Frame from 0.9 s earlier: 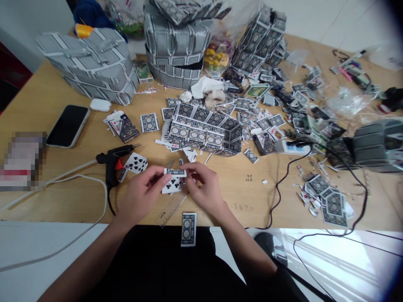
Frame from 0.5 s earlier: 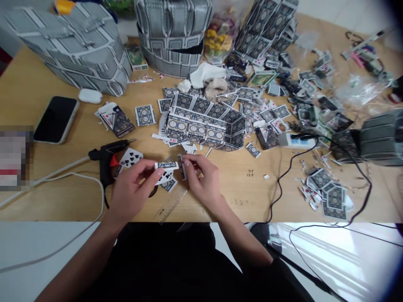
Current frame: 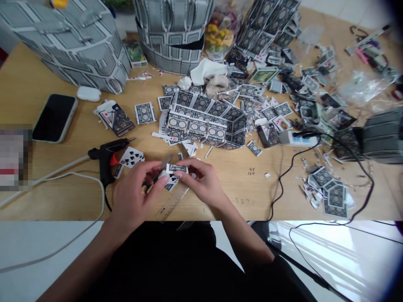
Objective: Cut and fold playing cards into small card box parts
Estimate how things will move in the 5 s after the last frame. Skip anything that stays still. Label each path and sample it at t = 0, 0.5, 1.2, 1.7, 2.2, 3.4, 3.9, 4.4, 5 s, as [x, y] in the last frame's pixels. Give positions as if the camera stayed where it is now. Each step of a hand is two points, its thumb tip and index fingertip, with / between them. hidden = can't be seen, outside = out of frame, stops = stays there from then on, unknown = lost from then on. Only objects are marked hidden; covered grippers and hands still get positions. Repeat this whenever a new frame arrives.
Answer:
seven of clubs card with folded edge: [173, 175] [173, 173] [183, 189] [178, 194] [175, 196] [171, 215] [176, 216] [173, 207] [172, 217]
trimmed six of clubs card: [185, 226] [174, 205] [161, 179] [163, 176] stops
left hand: [162, 179]/[160, 169] [185, 254]/[192, 229] [159, 188]/[164, 177] [170, 188]/[174, 188] [170, 185]/[174, 188] [167, 194]/[164, 210] [170, 196]/[166, 211] [168, 188]/[165, 202] [174, 201]/[166, 213]
right hand: [174, 173]/[173, 168] [177, 171]/[177, 164] [183, 185]/[189, 181] [176, 193]/[183, 189] [172, 189]/[178, 188] [169, 204]/[181, 212] [176, 201]/[196, 211] [181, 193]/[188, 206] [174, 202]/[185, 212]

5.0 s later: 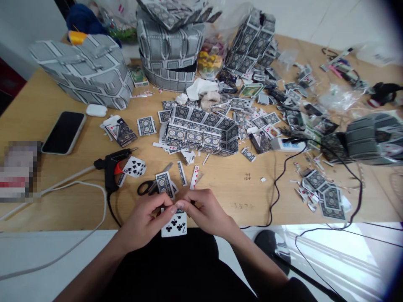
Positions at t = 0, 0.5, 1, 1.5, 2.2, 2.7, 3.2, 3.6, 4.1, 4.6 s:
seven of clubs card with folded edge: [174, 221] [178, 206] [195, 190] [187, 187] [167, 208] [170, 191] [180, 169] [185, 175] stops
trimmed six of clubs card: [164, 183] [164, 183] [166, 188] [160, 185] [173, 196] [180, 184] [186, 176] [186, 183] [184, 181] [183, 181]
left hand: [175, 206]/[167, 218] [167, 191]/[167, 198] [163, 182]/[160, 177] [153, 172]/[148, 177] [164, 179]/[158, 189] [166, 181]/[164, 180] [177, 188]/[175, 192] [172, 186]/[170, 191] stops
right hand: [175, 206]/[186, 216] [179, 205]/[177, 193] [198, 178]/[194, 180] [196, 177]/[190, 173] [182, 192]/[180, 193] [185, 184]/[185, 176] [186, 183]/[191, 183] [177, 193]/[186, 179] stops

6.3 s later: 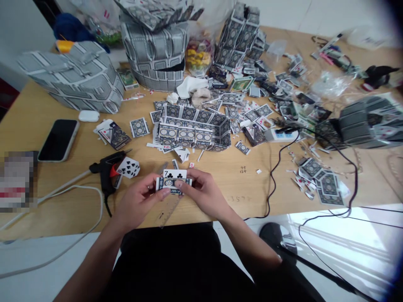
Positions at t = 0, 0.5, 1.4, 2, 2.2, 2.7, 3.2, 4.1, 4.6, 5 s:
seven of clubs card with folded edge: [175, 175] [175, 179] [175, 184] [172, 189] [172, 191] [174, 186] [173, 187] [169, 188] stops
trimmed six of clubs card: [173, 183] [173, 185] [174, 190] [173, 189] [173, 191] [175, 186] [173, 187] [168, 187] stops
left hand: [169, 189]/[168, 186] [169, 185]/[168, 185] [165, 184]/[166, 184] [165, 185]/[169, 184] [165, 185]/[170, 188] [162, 184]/[173, 190] [167, 184]/[170, 183] [165, 184]/[163, 193] stops
right hand: [172, 185]/[173, 181] [174, 184]/[175, 187] [174, 186]/[176, 182] [176, 188]/[172, 183] [178, 187]/[173, 186] [176, 182]/[175, 176] [174, 186]/[178, 180] [173, 184]/[174, 185] [181, 178]/[174, 199] [174, 184]/[170, 197]

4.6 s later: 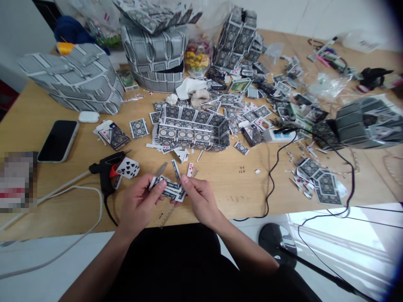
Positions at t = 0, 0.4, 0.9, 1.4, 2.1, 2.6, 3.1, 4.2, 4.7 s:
seven of clubs card with folded edge: [169, 189] [168, 189] [169, 186] [173, 183] [178, 178] [191, 169] [188, 170] [188, 175] [188, 176]
trimmed six of clubs card: [167, 189] [167, 188] [167, 185] [169, 183] [173, 179] [159, 174] [151, 172] [155, 188] [155, 186]
left hand: [164, 182]/[162, 191] [165, 181]/[163, 191] [163, 179]/[166, 183] [158, 175]/[163, 187] [165, 180]/[163, 182] [146, 177]/[142, 178] [137, 180]/[134, 183] [129, 192]/[131, 186] [138, 183]/[138, 181]
right hand: [181, 178]/[174, 199] [173, 184]/[170, 197] [165, 190]/[171, 195] [171, 181]/[174, 183] [168, 195]/[176, 169] [185, 179]/[191, 161] [182, 181]/[187, 161] [184, 187]/[186, 164] [181, 191]/[185, 164]

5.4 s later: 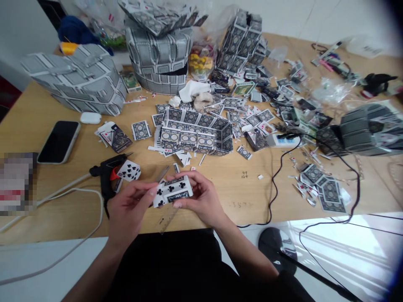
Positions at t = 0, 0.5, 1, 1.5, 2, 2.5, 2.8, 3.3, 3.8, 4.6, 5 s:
seven of clubs card with folded edge: [178, 190] [189, 181] [191, 176] [188, 179] [185, 182] [180, 180] [177, 187] stops
trimmed six of clubs card: [167, 191] [161, 188] [163, 182] [168, 185] [168, 194] [173, 199] [176, 191] [178, 188] stops
left hand: [154, 188]/[153, 187] [145, 186]/[142, 177] [142, 198]/[144, 192] [151, 201]/[161, 195] [168, 197]/[162, 193] [170, 192]/[172, 196] [170, 191]/[170, 200] [176, 199]/[176, 211] [175, 198]/[174, 214] [175, 199]/[176, 212] [175, 199]/[175, 202]
right hand: [170, 209]/[177, 178] [182, 193]/[188, 169] [191, 175]/[184, 172] [183, 185]/[182, 173] [170, 194]/[186, 194] [171, 191]/[184, 194] [174, 185]/[181, 192] [177, 178]/[189, 190] [174, 181]/[188, 192] [175, 182]/[190, 193] [175, 185]/[188, 195]

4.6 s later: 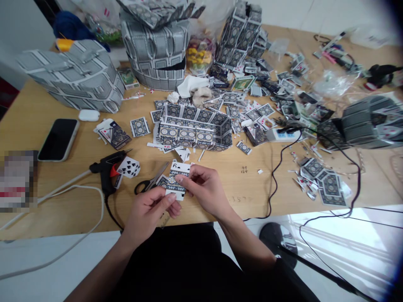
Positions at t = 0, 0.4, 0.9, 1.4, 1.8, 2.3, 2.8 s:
seven of clubs card with folded edge: [178, 183] [177, 183] [174, 188] [173, 194] [174, 198] [171, 197] [170, 204]
trimmed six of clubs card: [178, 182] [177, 183] [174, 188] [173, 194] [174, 199] [171, 202] [170, 208]
left hand: [174, 194]/[176, 206] [174, 194]/[174, 197] [170, 189]/[167, 200] [167, 188]/[164, 191] [167, 188]/[168, 186] [161, 186]/[168, 189] [158, 209]/[163, 209]
right hand: [174, 177]/[189, 188] [173, 179]/[187, 189] [172, 182]/[186, 196] [171, 190]/[175, 182] [172, 190]/[172, 182] [181, 187]/[173, 193] [168, 198]/[182, 188]

